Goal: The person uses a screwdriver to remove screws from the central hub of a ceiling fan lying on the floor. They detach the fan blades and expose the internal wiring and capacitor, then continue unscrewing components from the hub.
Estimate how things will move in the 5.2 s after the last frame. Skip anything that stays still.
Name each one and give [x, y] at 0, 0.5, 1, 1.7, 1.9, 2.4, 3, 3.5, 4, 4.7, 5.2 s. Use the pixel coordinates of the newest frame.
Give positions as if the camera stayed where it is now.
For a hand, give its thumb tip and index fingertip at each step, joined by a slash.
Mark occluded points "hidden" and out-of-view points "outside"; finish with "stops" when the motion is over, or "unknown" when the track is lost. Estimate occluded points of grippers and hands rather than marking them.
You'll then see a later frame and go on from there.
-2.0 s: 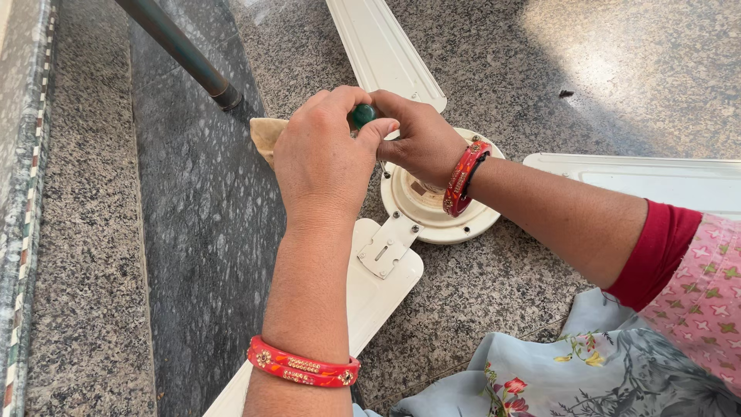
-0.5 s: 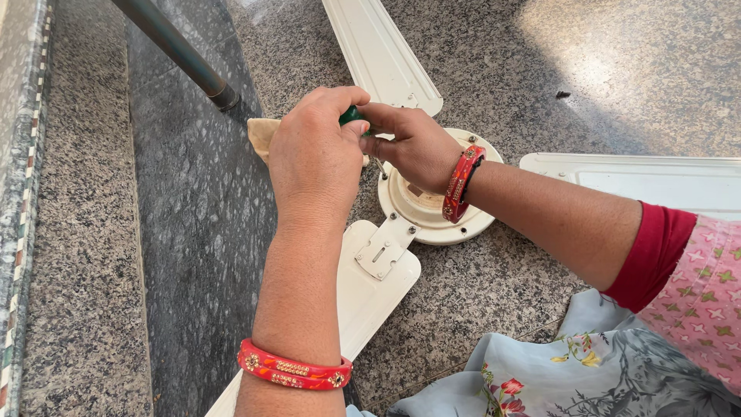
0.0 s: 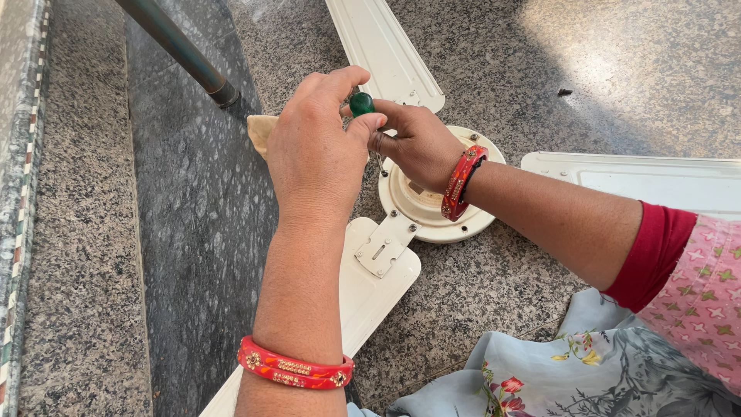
green-handled screwdriver: [369, 125] [369, 136] [369, 126] [360, 114] [364, 116] [362, 134] [365, 135] [366, 128] [356, 119] [361, 126] [354, 124]
left hand: [380, 119]/[362, 77] [377, 119]/[352, 106] [355, 107]/[365, 82] [381, 111]/[366, 100] [372, 118]/[371, 87] [365, 120]/[356, 105] [371, 125]/[356, 107] [361, 127]/[369, 102] [377, 121]/[357, 94] [359, 122]/[363, 91] [375, 127]/[345, 120]
right hand: [364, 138]/[356, 117] [353, 155]/[347, 116] [364, 134]/[358, 108] [358, 143]/[354, 115] [359, 139]/[347, 116] [360, 155]/[347, 115] [358, 159]/[350, 121] [357, 142]/[346, 124] [358, 147]/[345, 124] [357, 142]/[349, 122] [359, 150]/[350, 125]

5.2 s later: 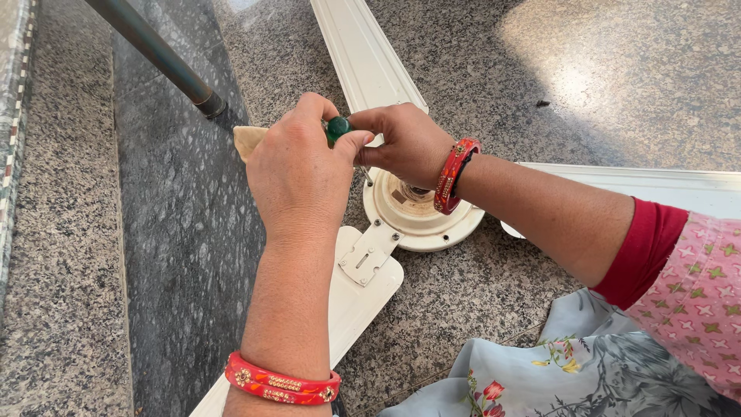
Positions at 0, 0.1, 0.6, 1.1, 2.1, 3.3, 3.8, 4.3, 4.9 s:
left hand: [365, 138]/[335, 131] [365, 137]/[330, 129] [373, 138]/[347, 119] [359, 129]/[350, 120] [346, 138]/[323, 131] [357, 136]/[335, 126] [352, 141]/[344, 135] [357, 135]/[354, 116] [359, 140]/[347, 122]
right hand: [350, 160]/[340, 135] [350, 159]/[341, 134] [351, 166]/[340, 137] [346, 154]/[331, 132] [338, 166]/[329, 136] [340, 166]/[325, 130] [338, 169]/[324, 138] [340, 153]/[330, 137] [350, 169]/[339, 141]

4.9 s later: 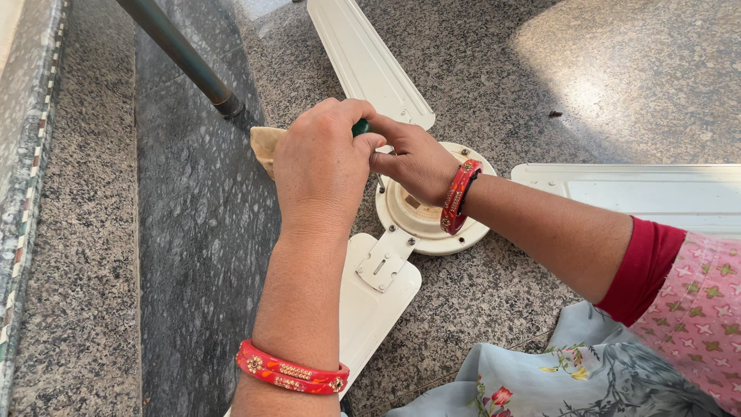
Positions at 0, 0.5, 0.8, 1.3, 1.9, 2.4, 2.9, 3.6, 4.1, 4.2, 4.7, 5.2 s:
green-handled screwdriver: [364, 132] [368, 139] [367, 134] [368, 142] [369, 133] [369, 146] [303, 166] [301, 246] [294, 245] stops
small metal screw: [382, 189] [382, 189] [382, 189] [382, 189] [382, 189] [382, 189] [382, 189] [382, 189] [382, 189] [382, 187] [383, 177] [394, 139]
left hand: [380, 137]/[368, 118] [356, 134]/[371, 99] [382, 139]/[360, 125] [365, 132]/[363, 107] [379, 138]/[383, 124] [375, 143]/[373, 130] [292, 152]/[287, 144] [276, 269]/[267, 260] [371, 181]/[369, 173] [385, 183]/[387, 170] [375, 176]/[379, 170] [390, 143]/[392, 143]
right hand: [368, 166]/[357, 138] [362, 153]/[354, 125] [364, 169]/[358, 138] [357, 163]/[347, 129] [368, 161]/[356, 141] [369, 171]/[359, 140] [390, 174]/[376, 140] [415, 187]/[403, 167] [411, 182]/[398, 168] [408, 185]/[395, 171] [409, 182]/[397, 169] [398, 159]/[404, 149]

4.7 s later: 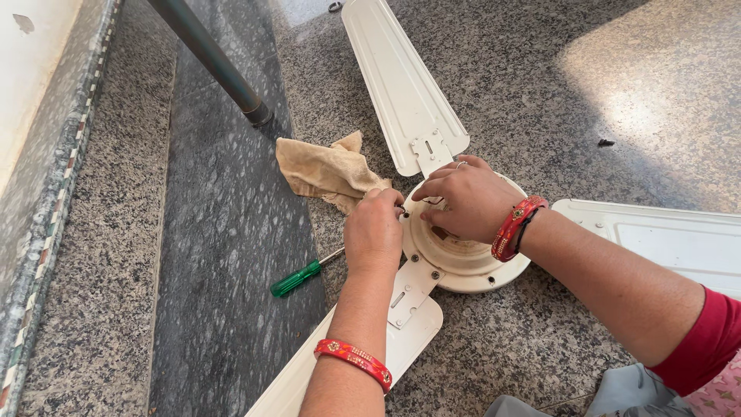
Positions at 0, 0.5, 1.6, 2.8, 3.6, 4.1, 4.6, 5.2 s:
small metal screw: [404, 214] [416, 181] [424, 148] [429, 142] [554, 98] hidden hidden hidden
left hand: [396, 206]/[400, 200] [413, 176]/[415, 175] [397, 167]/[400, 168] [422, 156]/[425, 150] [539, 102]/[543, 96] [566, 134]/[569, 133] [575, 116]/[578, 116] [344, 211]/[348, 209]
right hand: [429, 216]/[418, 201] [420, 192]/[427, 182] [436, 153]/[431, 151] [433, 153]/[423, 157] [553, 98]/[537, 91] [614, 130]/[611, 111] [597, 133]/[595, 117] [448, 207]/[443, 182]

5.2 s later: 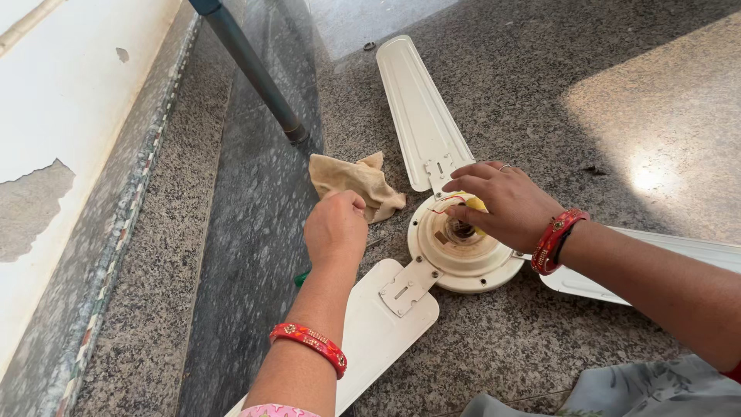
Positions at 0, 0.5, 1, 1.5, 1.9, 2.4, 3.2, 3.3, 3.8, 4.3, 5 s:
green-handled screwdriver: [302, 278] [338, 260] [368, 188] [466, 167] [502, 178] [504, 177] [506, 182] [506, 183] [507, 185] [506, 184] [502, 179]
left hand: [357, 210]/[361, 208] [315, 267]/[318, 263] [347, 203]/[348, 189] [447, 162]/[446, 159] [480, 149]/[477, 150] [480, 150]/[478, 148] [512, 158]/[505, 154] [514, 155]/[508, 154] [523, 141]/[518, 142] [523, 135]/[520, 139] [504, 134]/[497, 132]
right hand: [451, 212]/[450, 190] [425, 205]/[427, 185] [504, 192]/[504, 177] [511, 209]/[506, 190] [505, 221]/[499, 196] [504, 221]/[499, 196] [487, 246]/[497, 198] [488, 247]/[499, 201] [486, 246]/[497, 194] stops

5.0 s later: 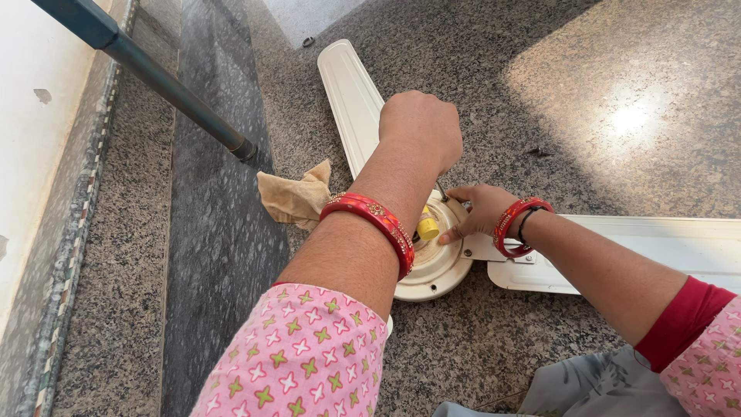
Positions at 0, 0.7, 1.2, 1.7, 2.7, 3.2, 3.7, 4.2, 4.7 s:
green-handled screwdriver: [440, 188] [441, 185] [445, 184] [448, 164] [445, 175] [446, 165] [440, 185] [438, 185] [441, 177]
left hand: [439, 140]/[434, 138] [435, 137]/[444, 129] [450, 133]/[463, 114] [444, 125]/[446, 119] [446, 121]/[448, 116] [444, 121]/[449, 109] [448, 107]/[454, 110] [441, 116]/[448, 117] [453, 123]/[454, 116]
right hand: [442, 248]/[452, 194] [441, 251]/[450, 195] [441, 250]/[452, 197] [442, 173]/[440, 161] [444, 171]/[440, 160] [437, 194]/[440, 167] [449, 251]/[451, 191] [450, 251]/[451, 191] [442, 216]/[447, 196]

